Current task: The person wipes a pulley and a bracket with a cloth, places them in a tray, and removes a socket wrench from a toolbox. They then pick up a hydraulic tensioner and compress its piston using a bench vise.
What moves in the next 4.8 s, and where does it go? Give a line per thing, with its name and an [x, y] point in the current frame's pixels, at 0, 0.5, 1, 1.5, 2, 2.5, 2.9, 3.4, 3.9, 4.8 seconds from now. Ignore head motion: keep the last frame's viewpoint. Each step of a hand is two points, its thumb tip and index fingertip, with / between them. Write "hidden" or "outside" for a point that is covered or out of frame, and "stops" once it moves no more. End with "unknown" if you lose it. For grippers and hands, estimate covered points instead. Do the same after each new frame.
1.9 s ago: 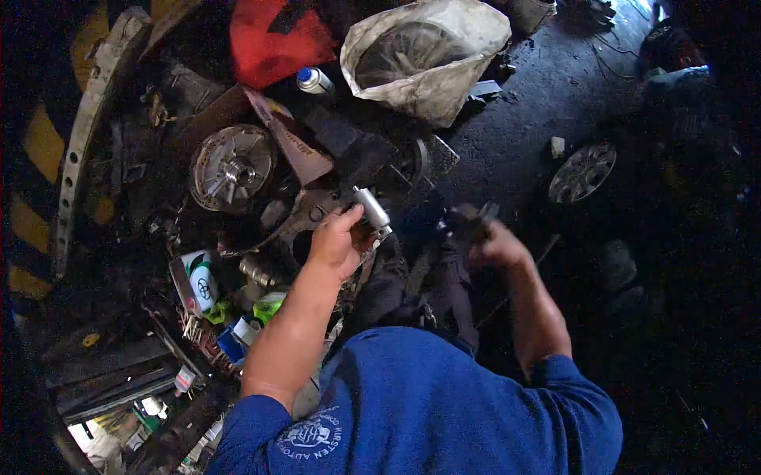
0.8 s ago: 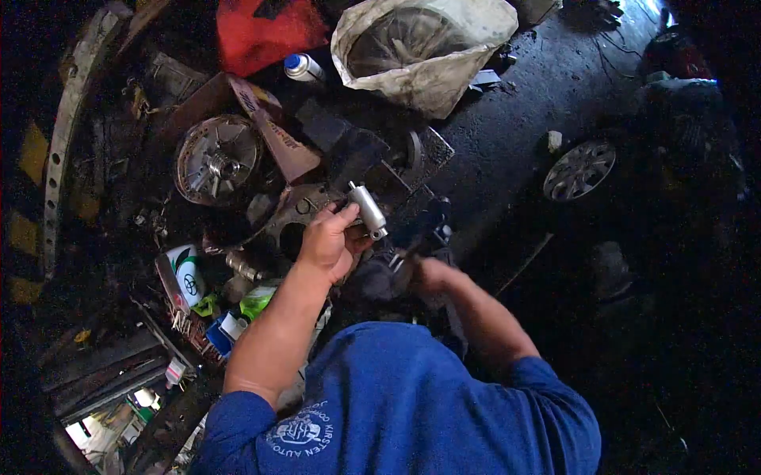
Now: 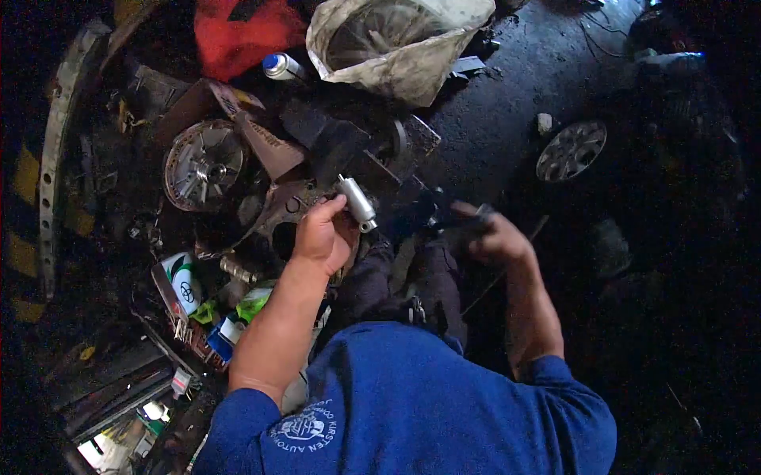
dark metal bench vise handle: [461, 220] [471, 205] [439, 231] [466, 229] [461, 224] [465, 221] [467, 223] [430, 254] [423, 250] [438, 228]
left hand: [339, 195]/[352, 189] [346, 195]/[354, 186] [353, 199]/[353, 185] [355, 198]/[355, 183] [356, 199]/[357, 183] [355, 201]/[357, 184] stops
right hand: [466, 247]/[448, 211] [488, 217]/[467, 183] [421, 228]/[419, 222] [463, 233]/[455, 222] [461, 222]/[456, 216] [462, 223]/[457, 219] [465, 225]/[461, 221] [435, 287]/[420, 267] [418, 284]/[410, 268] [418, 234]/[424, 223]

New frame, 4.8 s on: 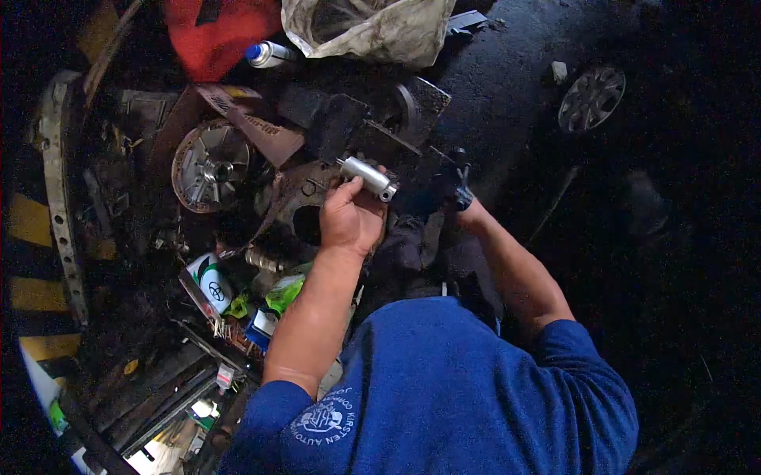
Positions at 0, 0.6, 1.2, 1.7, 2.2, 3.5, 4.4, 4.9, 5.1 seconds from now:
dark metal bench vise handle: [463, 192] [452, 203] [476, 210] [487, 200] [482, 196] [517, 164] [502, 149] [508, 144] [512, 138]
right hand: [442, 201]/[447, 188] [431, 219]/[428, 211] [484, 229]/[453, 222] [504, 201]/[509, 181] [505, 191]/[504, 171] [509, 154]/[519, 146] [496, 132]/[513, 135] [503, 128]/[521, 130] [507, 123]/[522, 124]

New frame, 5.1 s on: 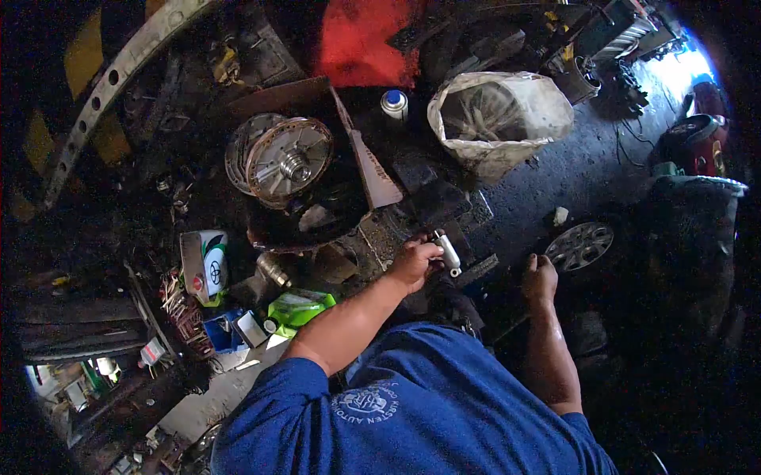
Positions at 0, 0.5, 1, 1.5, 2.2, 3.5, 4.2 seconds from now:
left hand: [439, 246]/[445, 239] [445, 232]/[447, 239] [444, 231]/[448, 239] [441, 233]/[447, 234] stops

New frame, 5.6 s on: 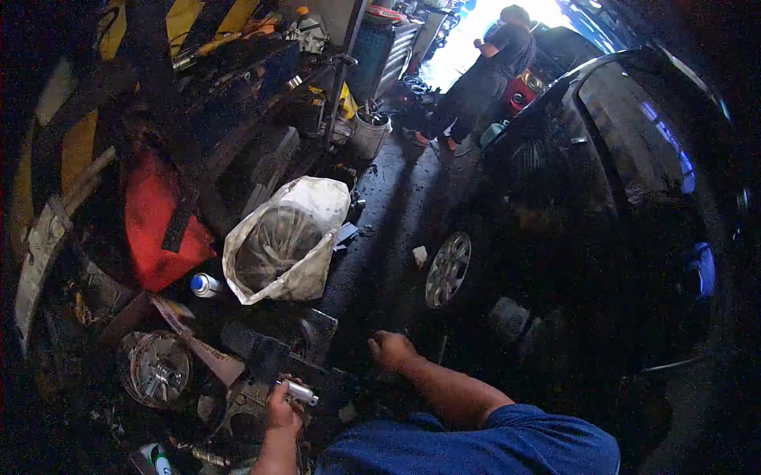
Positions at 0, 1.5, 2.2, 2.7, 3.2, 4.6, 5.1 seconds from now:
right hand: [371, 343]/[378, 338] [366, 342]/[380, 329] [368, 340]/[377, 332] [366, 339]/[373, 330] [372, 339]/[375, 327] stops

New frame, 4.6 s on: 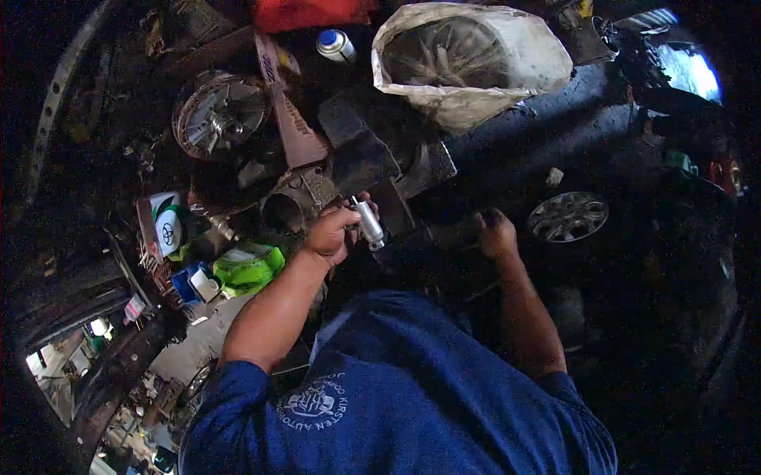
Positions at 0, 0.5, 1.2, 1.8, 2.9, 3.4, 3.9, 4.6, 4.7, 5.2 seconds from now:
dark metal bench vise handle: [486, 221] [489, 217] [487, 216] [485, 214] [485, 208] [485, 207] [482, 206] stops
right hand: [478, 217]/[487, 211] [479, 212]/[493, 209] [478, 213]/[495, 207] [477, 210]/[489, 208] [479, 204]/[487, 202] [477, 203]/[488, 200] stops

